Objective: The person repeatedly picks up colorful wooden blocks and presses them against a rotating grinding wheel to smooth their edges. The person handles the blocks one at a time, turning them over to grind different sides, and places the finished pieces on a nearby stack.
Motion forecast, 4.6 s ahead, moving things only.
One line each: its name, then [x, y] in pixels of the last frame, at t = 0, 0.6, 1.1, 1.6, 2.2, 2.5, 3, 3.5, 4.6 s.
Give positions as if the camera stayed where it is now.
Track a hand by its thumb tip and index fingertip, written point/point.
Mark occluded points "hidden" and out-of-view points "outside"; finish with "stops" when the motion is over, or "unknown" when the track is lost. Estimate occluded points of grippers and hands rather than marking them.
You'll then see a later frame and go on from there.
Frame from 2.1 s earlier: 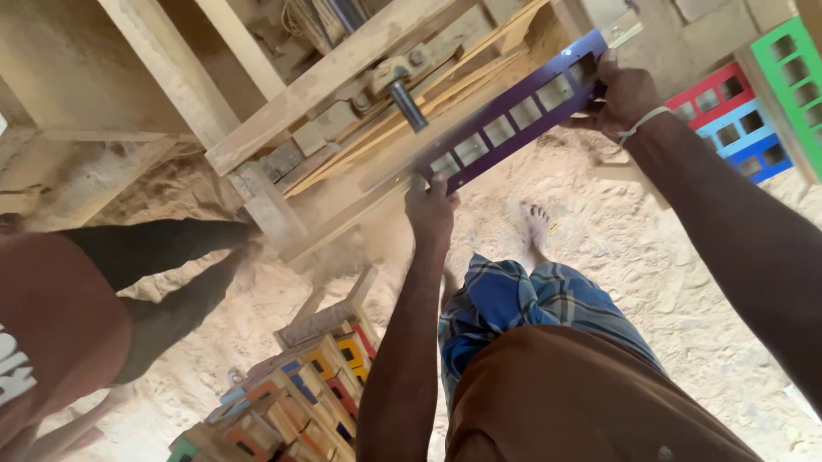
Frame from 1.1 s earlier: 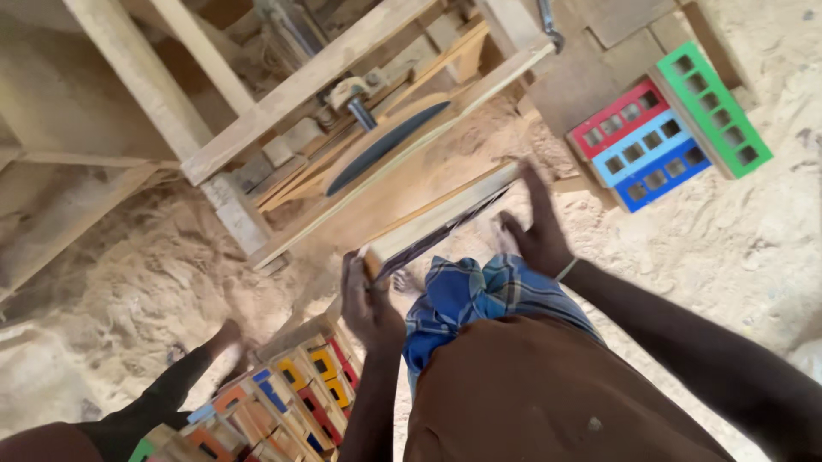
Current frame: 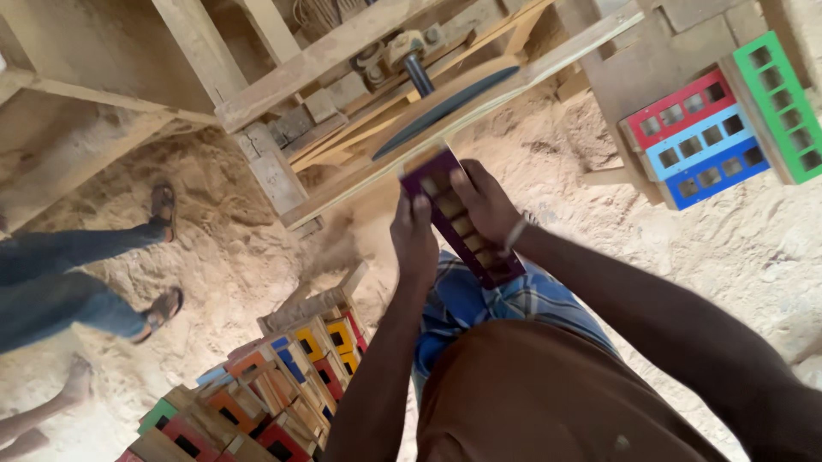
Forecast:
long purple wooden block with square holes: [462, 221] [457, 208] [491, 189] [411, 217] [391, 177] [447, 141] [521, 94] [569, 197] [485, 208]
left hand: [422, 196]/[416, 179] [414, 161]/[415, 163] [451, 149]/[444, 140] [360, 276]/[334, 265] [322, 220]/[329, 215] [376, 191]/[383, 190] [450, 146]/[453, 157] [456, 250]/[473, 253] [419, 277]/[367, 250]
right hand: [455, 173]/[447, 171] [437, 138]/[438, 162] [479, 121]/[474, 144] [472, 167]/[463, 161] [459, 140]/[449, 149] [523, 103]/[507, 113] [610, 44]/[588, 58] [673, 139]/[649, 124] [574, 162]/[561, 134]

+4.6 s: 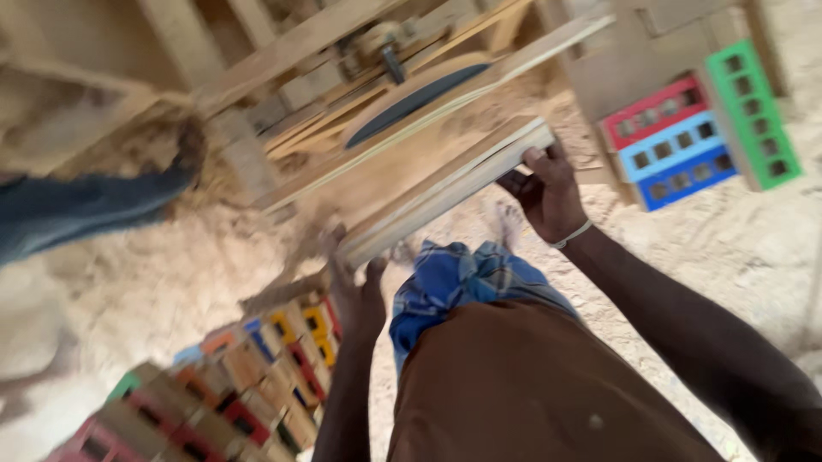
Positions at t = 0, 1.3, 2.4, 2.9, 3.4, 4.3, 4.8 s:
long purple wooden block with square holes: [444, 193] [365, 148] [597, 124] [714, 117] hidden hidden [730, 120]
long light blue wooden block with square holes: hidden hidden hidden hidden outside [280, 306] [446, 218]
left hand: [378, 257]/[329, 228] [291, 200]/[300, 198] [515, 230]/[507, 225] [415, 325]/[398, 308] [195, 420]/[174, 444] [331, 321]/[335, 307] [416, 209]/[390, 181]
right hand: [530, 152]/[524, 124] [430, 113]/[433, 104] [648, 96]/[619, 97] [678, 119]/[677, 106] [563, 180]/[580, 142] [474, 249]/[438, 211] [445, 182]/[432, 163]

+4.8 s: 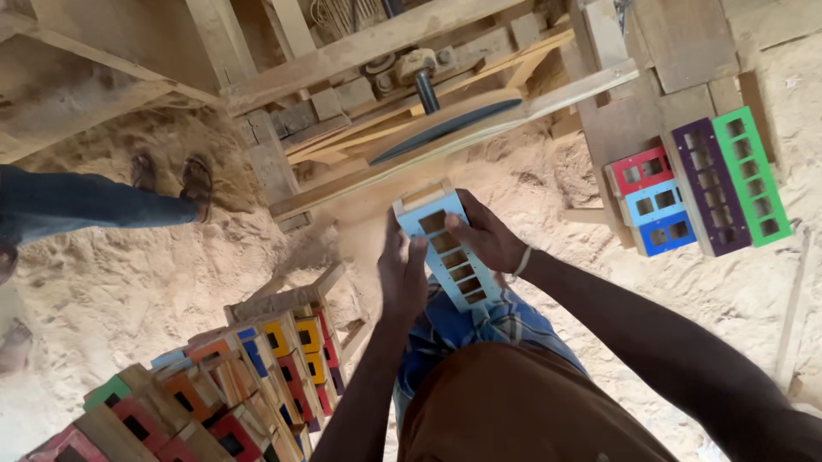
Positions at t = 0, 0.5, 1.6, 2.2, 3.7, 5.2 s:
long light blue wooden block with square holes: [450, 253] [432, 231] [488, 205] [355, 197] [558, 193] [389, 181]
left hand: [421, 240]/[397, 210] [400, 178]/[398, 190] [447, 231]/[428, 202] [285, 233]/[293, 227] [456, 246]/[434, 219] [322, 210]/[327, 206]
right hand: [452, 217]/[439, 197] [419, 159]/[419, 178] [503, 214]/[508, 174] [431, 164]/[423, 174] [669, 163]/[635, 142] [456, 140]/[454, 152]

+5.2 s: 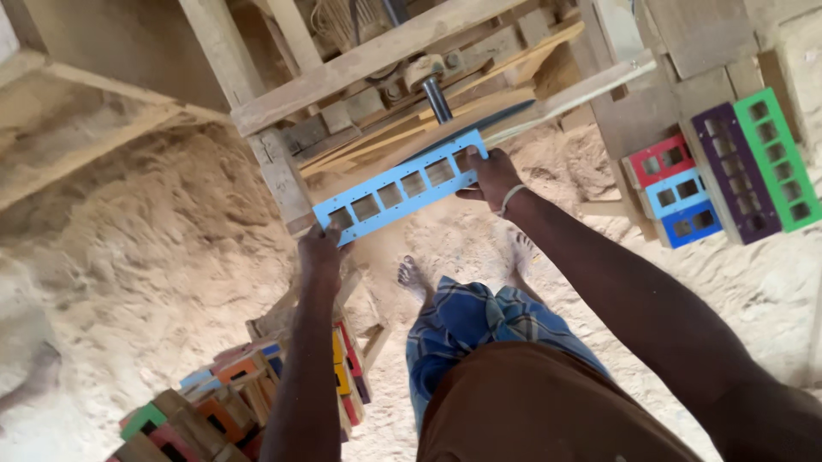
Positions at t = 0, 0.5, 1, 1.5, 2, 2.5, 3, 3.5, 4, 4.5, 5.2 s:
long light blue wooden block with square holes: [403, 189] [460, 151] [533, 314] [424, 258] [401, 226] [517, 182] [734, 219] [411, 222] [394, 195] [491, 139] [647, 86]
left hand: [337, 223]/[342, 217] [425, 173]/[421, 172] [474, 225]/[464, 202] [420, 207]/[420, 200] [424, 186]/[425, 194] [490, 151]/[488, 161] [487, 248]/[465, 225] [328, 275]/[329, 262] [317, 246]/[323, 241] [381, 211]/[388, 215] [468, 164]/[468, 169]
right hand: [469, 144]/[468, 155] [566, 90]/[555, 103] [545, 198]/[563, 148] [441, 180]/[438, 194] [447, 167]/[446, 184] [511, 133]/[503, 149] [550, 236]/[544, 188] [468, 170]/[455, 178] [457, 158]/[443, 172] [533, 123]/[512, 138] [632, 62]/[605, 85]

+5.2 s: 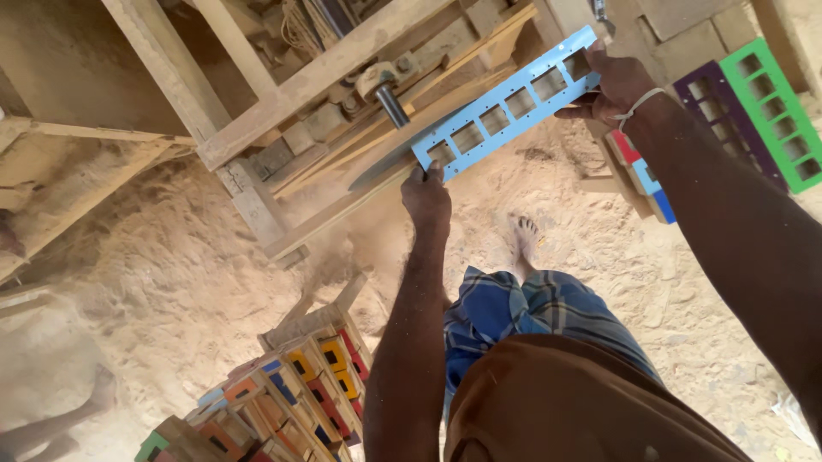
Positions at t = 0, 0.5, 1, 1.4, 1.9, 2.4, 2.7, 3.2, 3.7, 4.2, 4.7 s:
long light blue wooden block with square holes: [507, 107] [418, 194] [363, 194] [456, 125] [658, 116] [689, 151] [670, 170] stops
long light blue wooden block with square holes: hidden hidden hidden hidden hidden hidden outside outside [391, 316] [416, 249] [427, 238]
left hand: [435, 164]/[438, 168] [355, 248]/[341, 239] [306, 243]/[319, 246] [391, 188]/[391, 192] [600, 258]/[596, 245] [706, 426]/[713, 410] outside/[592, 443] outside [398, 312]/[350, 294] [383, 195]/[387, 193] [394, 181]/[397, 186]
right hand: [590, 36]/[568, 62] [505, 141]/[495, 136] [449, 144]/[447, 147] [552, 67]/[535, 72] [644, 113]/[649, 102] [644, 160]/[668, 129] [572, 232]/[574, 211] [502, 238]/[487, 221] [437, 272]/[414, 247] [397, 171]/[406, 181] [405, 154]/[416, 170]

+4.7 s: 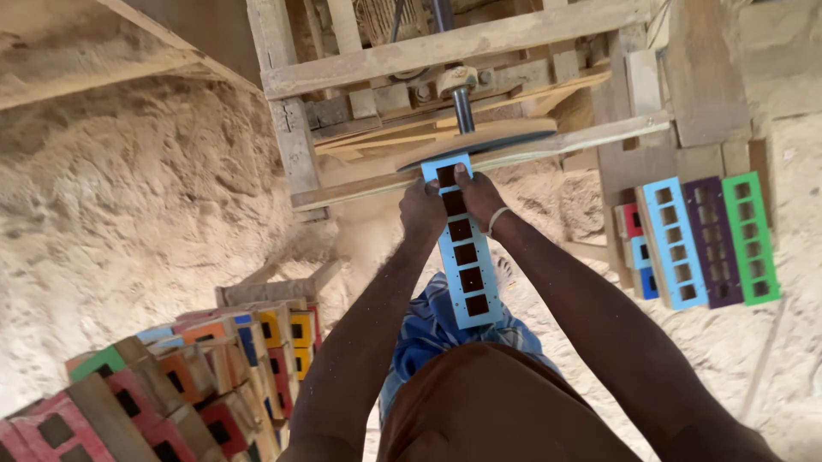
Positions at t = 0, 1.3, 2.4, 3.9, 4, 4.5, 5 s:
long light blue wooden block with square holes: [462, 241] [474, 244] [422, 232] [558, 156] [569, 154] [589, 251] [464, 240]
left hand: [435, 181]/[434, 186] [374, 266]/[347, 249] [336, 258]/[340, 248] [469, 180]/[465, 180] [479, 177]/[475, 173] [498, 262]/[505, 235] [375, 265]/[356, 237]
right hand: [458, 160]/[453, 179] [505, 221]/[505, 200] [500, 204]/[487, 202] [636, 125]/[607, 138] [648, 121]/[616, 133] [529, 270]/[562, 225] [541, 241]/[553, 212]

